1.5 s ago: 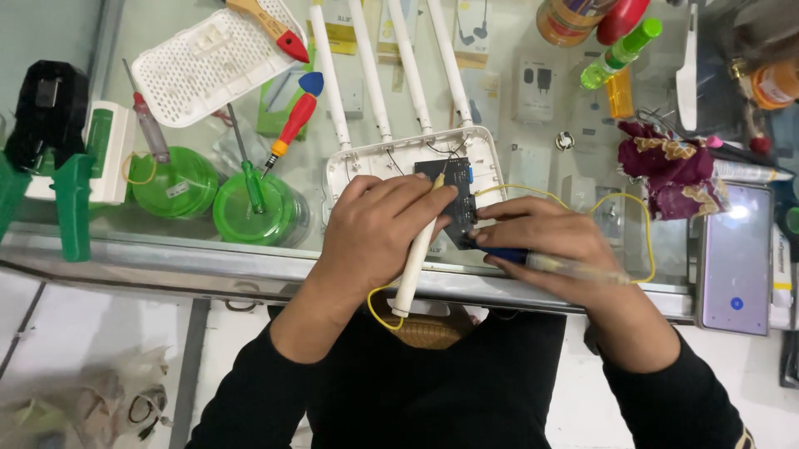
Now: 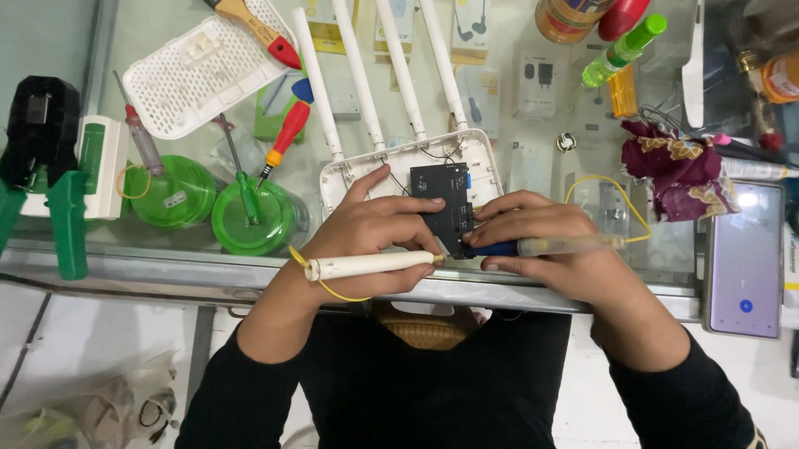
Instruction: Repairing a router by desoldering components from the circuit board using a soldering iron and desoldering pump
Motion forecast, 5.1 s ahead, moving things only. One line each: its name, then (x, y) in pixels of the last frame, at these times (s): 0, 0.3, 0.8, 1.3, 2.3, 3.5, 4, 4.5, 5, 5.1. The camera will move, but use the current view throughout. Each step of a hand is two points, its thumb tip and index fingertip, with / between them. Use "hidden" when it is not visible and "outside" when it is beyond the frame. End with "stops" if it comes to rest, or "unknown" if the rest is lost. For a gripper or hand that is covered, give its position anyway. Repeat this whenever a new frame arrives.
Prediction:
white test probe: (371, 263) (371, 262) (371, 260) (372, 261) (404, 261) (359, 217) (392, 280) (343, 212) (395, 291) (402, 296)
blue-tipped clear test probe: (543, 247) (543, 246) (542, 247) (542, 247) (578, 204) (558, 229) (557, 228) (557, 228) (600, 215) (587, 221)
black circuit board: (443, 206) (443, 206) (443, 207) (443, 206) (447, 213) (438, 164) (439, 213) (426, 158) (447, 221) (446, 226)
left hand: (433, 266)/(431, 258) (431, 265)/(430, 257) (431, 265)/(430, 257) (430, 266)/(431, 257) (439, 240)/(445, 205) (417, 167)/(425, 155) (422, 229)/(429, 240) (398, 168)/(394, 159) (431, 235)/(443, 238) (433, 245)/(446, 247)
right hand: (481, 266)/(474, 248) (479, 265)/(473, 247) (480, 265)/(473, 247) (480, 265)/(474, 248) (510, 207)/(507, 189) (492, 228)/(490, 214) (496, 228)/(492, 212) (496, 227)/(493, 213) (523, 205)/(525, 192) (511, 213)/(516, 197)

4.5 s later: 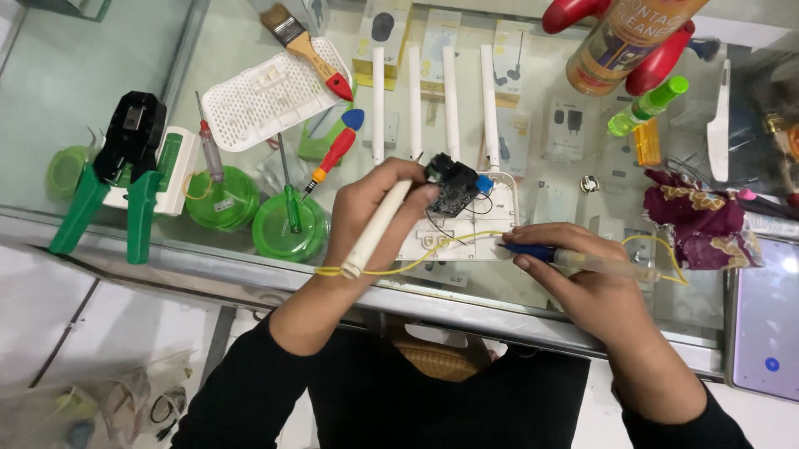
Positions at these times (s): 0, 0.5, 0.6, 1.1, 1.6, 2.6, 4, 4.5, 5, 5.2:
white test probe: (377, 227) (418, 303) (424, 309) (428, 319) (426, 315) (408, 317) (435, 311) (420, 327) (416, 324) (415, 323)
blue-tipped clear test probe: (574, 261) (617, 252) (603, 257) (538, 259) (526, 265) (522, 269) (521, 268) (521, 269) (531, 269) (531, 269)
black circuit board: (456, 186) (471, 244) (469, 248) (470, 248) (467, 246) stops
left hand: (430, 193)/(427, 184) (455, 255)/(465, 259) (456, 264)/(467, 267) (460, 286)/(464, 275) (458, 281)/(463, 272) (440, 280)/(441, 256) (456, 269)/(452, 249) (450, 295)/(447, 275) (446, 290)/(443, 270) (443, 288)/(442, 270)
right hand: (516, 255)/(514, 242) (543, 237)/(546, 225) (532, 244)/(537, 228) (482, 244)/(480, 232) (479, 248)/(474, 237) (476, 250)/(467, 239) (476, 248)/(468, 238) (476, 248)/(468, 236) (478, 264)/(471, 253) (478, 265)/(472, 252)

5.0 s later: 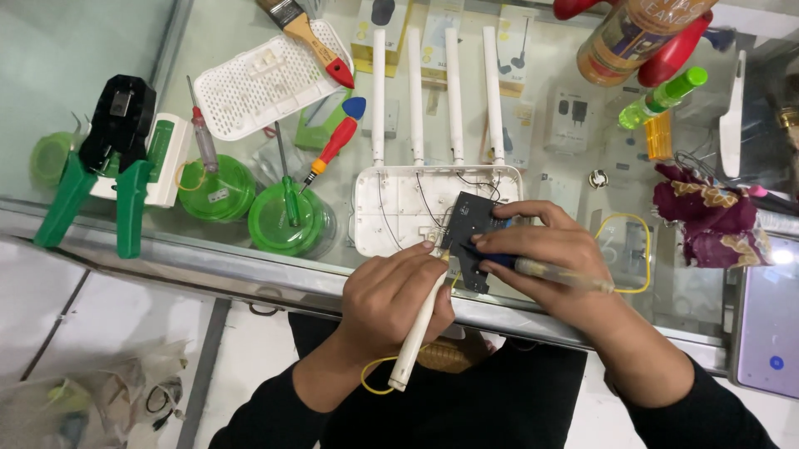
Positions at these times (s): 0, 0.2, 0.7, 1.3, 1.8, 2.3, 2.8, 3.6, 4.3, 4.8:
white test probe: (419, 324) (419, 323) (396, 320) (398, 317) (398, 316) (407, 328) (469, 296) (370, 211) stops
blue-tipped clear test probe: (539, 268) (539, 268) (537, 268) (537, 269) (535, 268) (597, 231) (578, 219) (550, 251) stops
black circuit board: (472, 238) (471, 238) (470, 239) (468, 239) (469, 240) (473, 245) (477, 221) (435, 209) stops
left hand: (451, 289)/(448, 268) (448, 287)/(447, 268) (437, 288)/(439, 272) (436, 285)/(437, 273) (435, 283)/(439, 272) (464, 312)/(461, 282) (501, 278)/(502, 258) (394, 183)/(397, 172) (400, 185)/(405, 171) (405, 188)/(410, 173)
right hand: (484, 261)/(477, 251) (483, 263)/(478, 250) (482, 262)/(477, 249) (481, 264)/(476, 250) (481, 263)/(476, 251) (524, 219)/(532, 206) (517, 212)/(524, 197) (490, 250)/(494, 238) stops

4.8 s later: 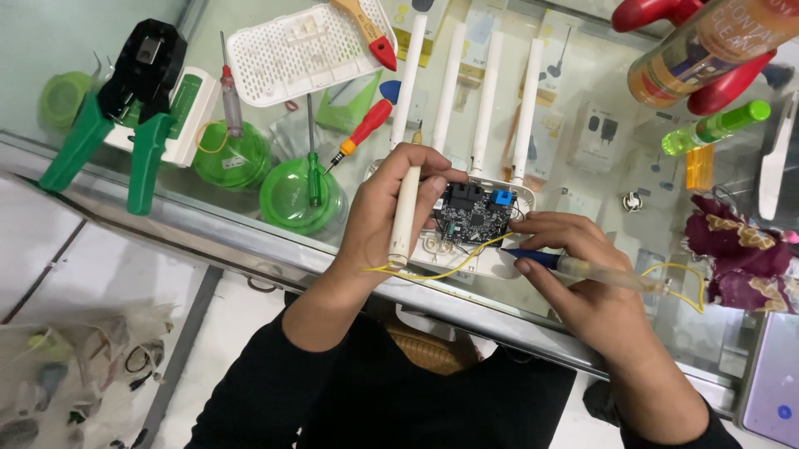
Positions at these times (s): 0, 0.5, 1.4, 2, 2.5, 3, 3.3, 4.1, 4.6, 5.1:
white test probe: (406, 203) (400, 207) (466, 306) (469, 272) (454, 283) (461, 279) (460, 281) (415, 199) (412, 199) (453, 276)
blue-tipped clear test probe: (579, 268) (579, 267) (651, 241) (642, 234) (631, 229) (630, 230) (629, 232) (624, 247) (616, 246) (629, 242)
black circuit board: (474, 212) (473, 216) (542, 256) (545, 236) (525, 251) (522, 255) (522, 257) (497, 187) (494, 184) (523, 232)
left hand: (443, 183)/(450, 169) (442, 184)/(446, 172) (508, 296)/(530, 279) (509, 248)/(528, 226) (499, 273)/(514, 246) (497, 279)/(520, 244) (497, 278)/(517, 245) (463, 195)/(462, 158) (461, 192)/(457, 159) (495, 261)/(511, 249)
right hand: (517, 259)/(519, 249) (515, 258)/(519, 247) (574, 251)/(575, 254) (567, 243)/(569, 239) (560, 247)/(565, 252) (558, 244)/(561, 251) (556, 245)/(561, 253) (551, 257)/(556, 264) (547, 257)/(548, 263) (556, 257)/(556, 261)

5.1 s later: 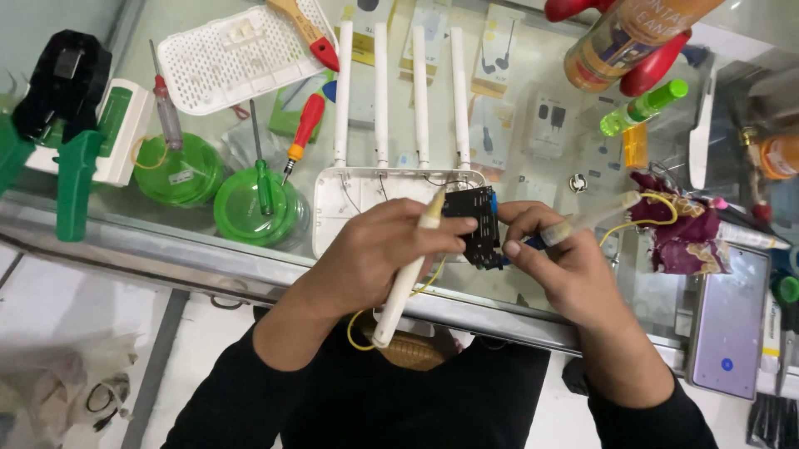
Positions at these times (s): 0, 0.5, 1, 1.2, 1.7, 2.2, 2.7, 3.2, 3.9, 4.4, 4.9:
white test probe: (408, 274) (424, 282) (423, 283) (423, 283) (423, 285) (426, 288) (427, 289) (388, 206) (359, 234) (394, 225) (387, 221)
blue-tipped clear test probe: (574, 224) (567, 218) (566, 218) (565, 217) (564, 218) (564, 219) (563, 219) (562, 221) (549, 232) (591, 200) (569, 151)
black circuit board: (474, 224) (472, 228) (471, 228) (471, 228) (470, 228) (469, 228) (470, 227) (454, 167) (427, 202) (432, 207) (430, 211)
left hand: (447, 256)/(461, 242) (458, 262)/(466, 255) (459, 264)/(465, 267) (457, 263)/(463, 266) (457, 262)/(460, 267) (459, 265)/(458, 269) (462, 264)/(462, 269) (417, 177)/(420, 159) (375, 202)/(357, 184) (418, 227)/(413, 177) (426, 229)/(411, 179)
right hand: (510, 246)/(511, 249) (509, 240)/(510, 243) (508, 238)/(512, 247) (506, 239)/(509, 246) (506, 240)/(510, 248) (506, 242)/(510, 248) (505, 242)/(509, 248) (505, 235)/(508, 249) (490, 248)/(496, 254) (520, 202)/(518, 198) (504, 161)/(507, 151)

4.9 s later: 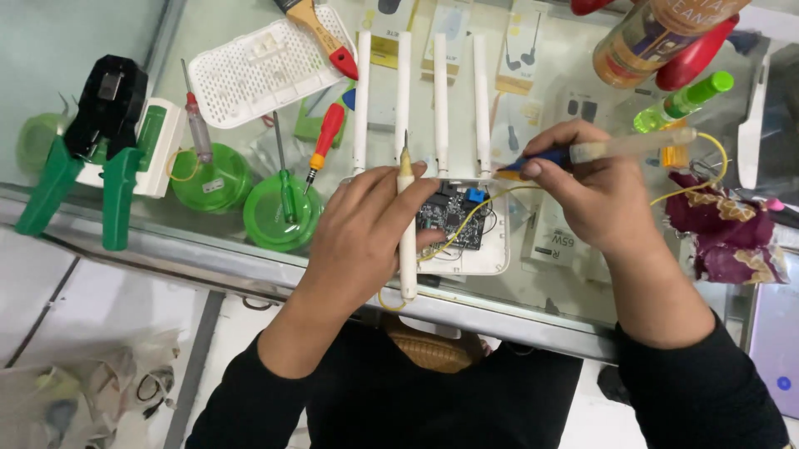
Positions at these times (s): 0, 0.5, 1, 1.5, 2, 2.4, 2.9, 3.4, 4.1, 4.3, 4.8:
white test probe: (407, 228) (405, 213) (396, 221) (402, 247) (342, 337) (371, 279) (389, 293) (380, 278) (409, 260) stops
blue-tipped clear test probe: (599, 151) (607, 150) (618, 143) (607, 149) (671, 121) (561, 191) (571, 196) (579, 189) (598, 195) (581, 208) (570, 211)
left hand: (447, 235)/(431, 185) (388, 208)/(425, 170) (404, 214)/(420, 186) (418, 215)/(417, 202) (301, 269)/(378, 255) (419, 233)/(426, 212) (428, 249)/(427, 230) (421, 246)/(399, 233) (438, 237)/(429, 215) stops
right hand: (529, 163)/(532, 152) (530, 160)/(534, 153) (539, 154)/(542, 148) (530, 163)/(534, 156) (594, 123)/(598, 128) (497, 210)/(499, 186) (503, 211)/(501, 180) (509, 208)/(510, 177) (528, 225)/(520, 208) (517, 243)/(504, 219) (513, 247)/(502, 225)

